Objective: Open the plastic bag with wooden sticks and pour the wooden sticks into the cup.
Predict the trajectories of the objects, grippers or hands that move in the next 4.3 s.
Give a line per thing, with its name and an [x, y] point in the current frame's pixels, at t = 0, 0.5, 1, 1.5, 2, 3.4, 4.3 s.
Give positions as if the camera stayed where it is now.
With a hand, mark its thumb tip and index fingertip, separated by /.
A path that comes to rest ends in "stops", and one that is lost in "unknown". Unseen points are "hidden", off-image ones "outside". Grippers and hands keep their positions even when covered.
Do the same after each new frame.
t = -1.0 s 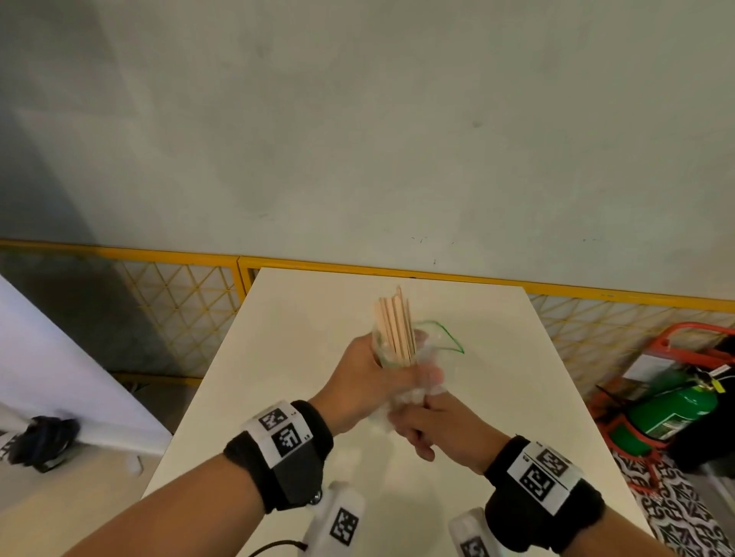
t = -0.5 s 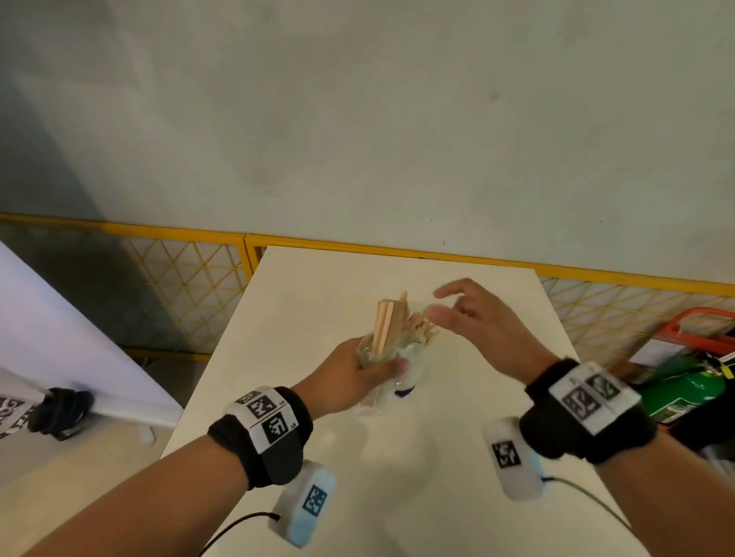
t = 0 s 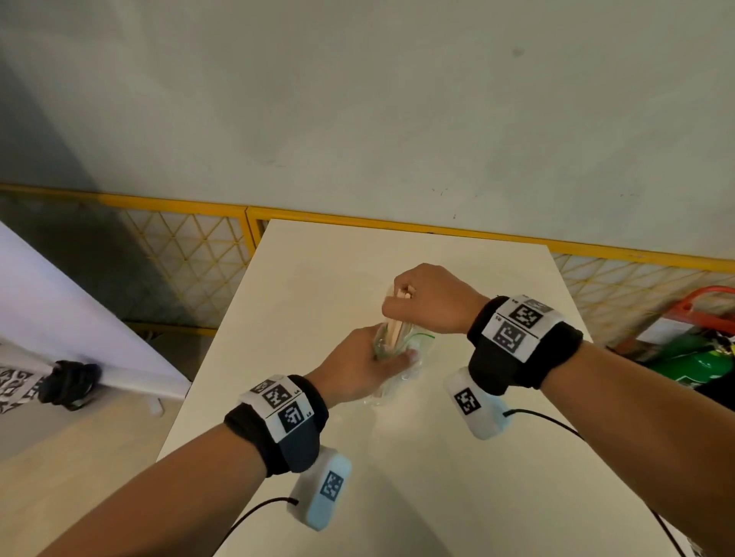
clear plastic zip bag: [393, 363] [383, 339] [364, 349] [364, 343] [354, 342] [349, 341] [287, 305]
bundle of wooden sticks: [395, 326] [408, 249] [426, 278] [419, 301] [412, 304] [395, 297] [395, 297]
left hand: [417, 349]/[399, 358] [405, 331]/[393, 321] [384, 342]/[374, 329] [395, 330]/[389, 319] [364, 329]/[356, 315] [366, 321]/[351, 306] [257, 263]/[254, 264]
right hand: [383, 303]/[411, 309] [415, 210]/[426, 228] [421, 248]/[434, 258] [405, 277]/[414, 283] [404, 282]/[413, 288] [397, 312]/[384, 284] [320, 320]/[337, 320]

